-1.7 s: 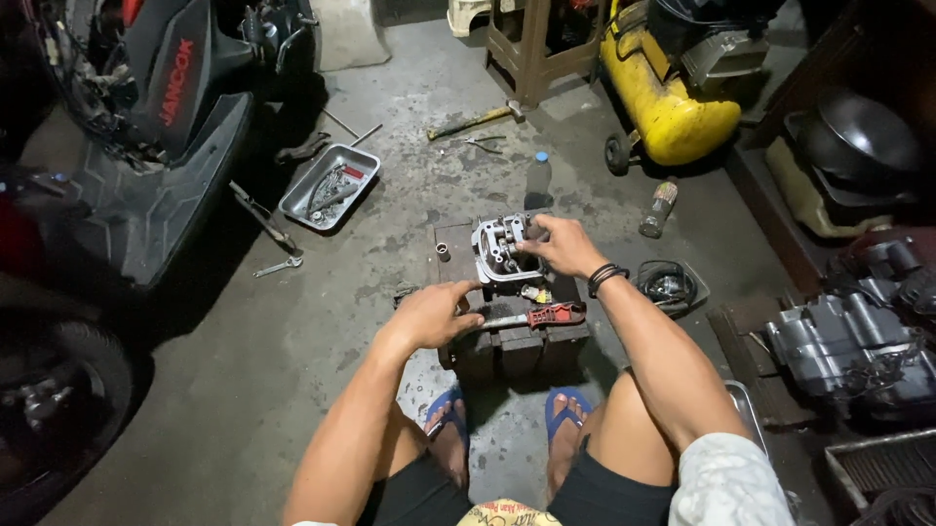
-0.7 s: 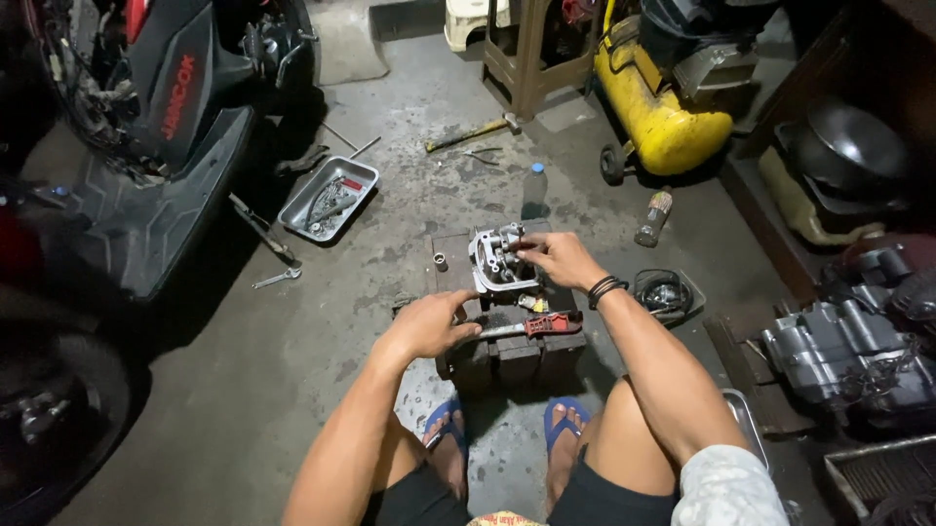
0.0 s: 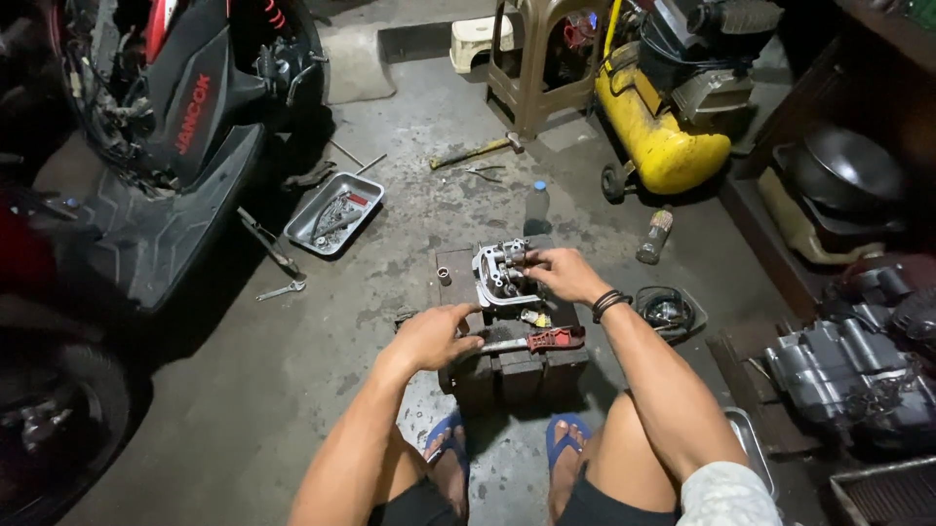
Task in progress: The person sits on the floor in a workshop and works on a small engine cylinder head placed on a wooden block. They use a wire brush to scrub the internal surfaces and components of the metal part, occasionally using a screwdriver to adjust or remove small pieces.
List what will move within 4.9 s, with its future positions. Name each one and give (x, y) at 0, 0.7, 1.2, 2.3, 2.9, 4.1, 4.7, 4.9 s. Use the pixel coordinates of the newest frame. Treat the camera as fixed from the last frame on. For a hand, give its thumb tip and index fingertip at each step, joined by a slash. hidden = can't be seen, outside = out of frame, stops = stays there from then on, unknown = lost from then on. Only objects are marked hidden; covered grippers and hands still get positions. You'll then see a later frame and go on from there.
right hand: (525, 274)/(526, 269) (531, 273)/(528, 271) (528, 272)/(524, 270) (524, 274)/(527, 259) (518, 272)/(524, 263) (525, 273)/(518, 268) (521, 269)/(528, 261) (507, 281)/(535, 249)

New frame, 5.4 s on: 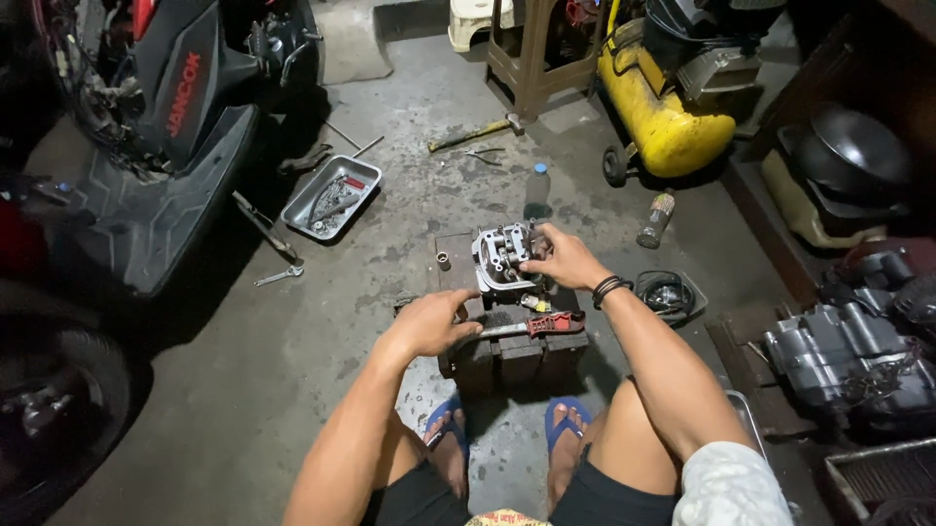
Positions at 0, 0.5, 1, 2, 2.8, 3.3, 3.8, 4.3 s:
right hand: (525, 270)/(534, 238) (525, 257)/(527, 244) (525, 258)/(528, 247) (523, 263)/(528, 247) (527, 255)/(529, 244) (536, 252)/(524, 244) (520, 265)/(544, 247) (528, 274)/(547, 250)

